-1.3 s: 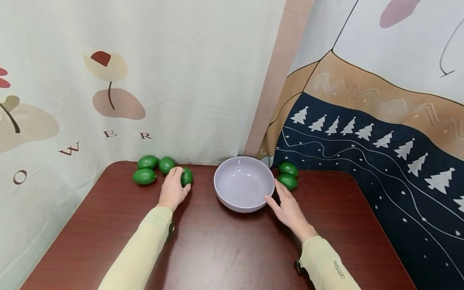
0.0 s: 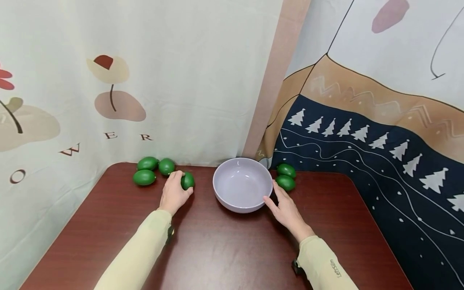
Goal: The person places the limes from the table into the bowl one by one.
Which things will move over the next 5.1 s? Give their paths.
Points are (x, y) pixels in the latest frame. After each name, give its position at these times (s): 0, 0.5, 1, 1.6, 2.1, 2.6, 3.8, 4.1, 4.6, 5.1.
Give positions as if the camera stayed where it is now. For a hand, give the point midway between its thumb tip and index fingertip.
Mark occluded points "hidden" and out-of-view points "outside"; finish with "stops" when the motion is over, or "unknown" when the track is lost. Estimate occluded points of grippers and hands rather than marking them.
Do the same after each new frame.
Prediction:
green lime: (187, 181) (187, 181) (186, 181) (190, 179) (194, 175) (202, 171) (214, 171) (219, 173) (223, 177) (227, 182)
left hand: (182, 182) (181, 183) (181, 183) (185, 180) (189, 176) (196, 172) (209, 173) (214, 175) (219, 180) (222, 184)

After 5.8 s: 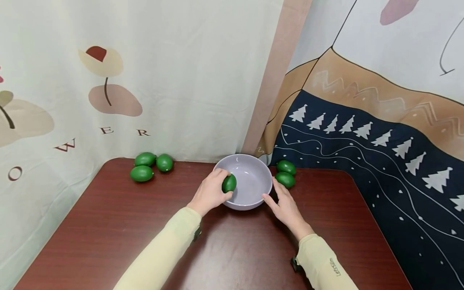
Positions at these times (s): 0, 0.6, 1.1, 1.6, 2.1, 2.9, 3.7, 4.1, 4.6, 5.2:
left hand: (224, 185) (226, 187) (225, 188) (225, 190) (226, 189) (226, 186) (222, 187) (219, 185) (211, 181) (196, 178)

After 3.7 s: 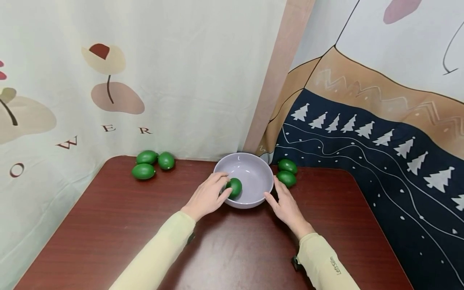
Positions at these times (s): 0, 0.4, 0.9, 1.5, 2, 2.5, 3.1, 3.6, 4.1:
left hand: (224, 185) (220, 184) (213, 180) (198, 177) (182, 176) (172, 176) (160, 175) (153, 174) (149, 174)

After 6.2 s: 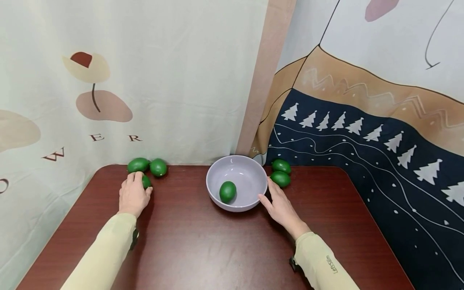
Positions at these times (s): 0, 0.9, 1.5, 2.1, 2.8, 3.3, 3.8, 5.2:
green lime: (142, 182) (147, 183) (153, 183) (161, 184) (163, 185) (164, 185) (167, 186) (171, 183)
left hand: (139, 182) (140, 181) (148, 182) (156, 183) (158, 184) (159, 184) (161, 186) (166, 182)

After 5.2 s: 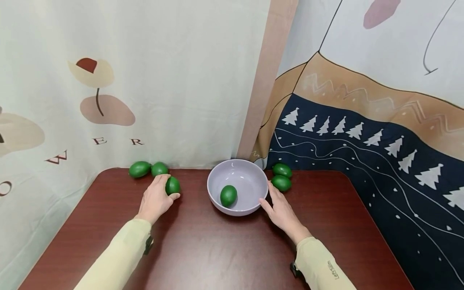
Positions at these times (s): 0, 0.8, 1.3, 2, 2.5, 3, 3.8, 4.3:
green lime: (173, 186) (179, 183) (183, 180) (191, 178) (198, 177) (203, 178) (210, 178) (215, 180)
left hand: (167, 185) (173, 182) (179, 179) (187, 178) (194, 177) (199, 178) (206, 178) (212, 180)

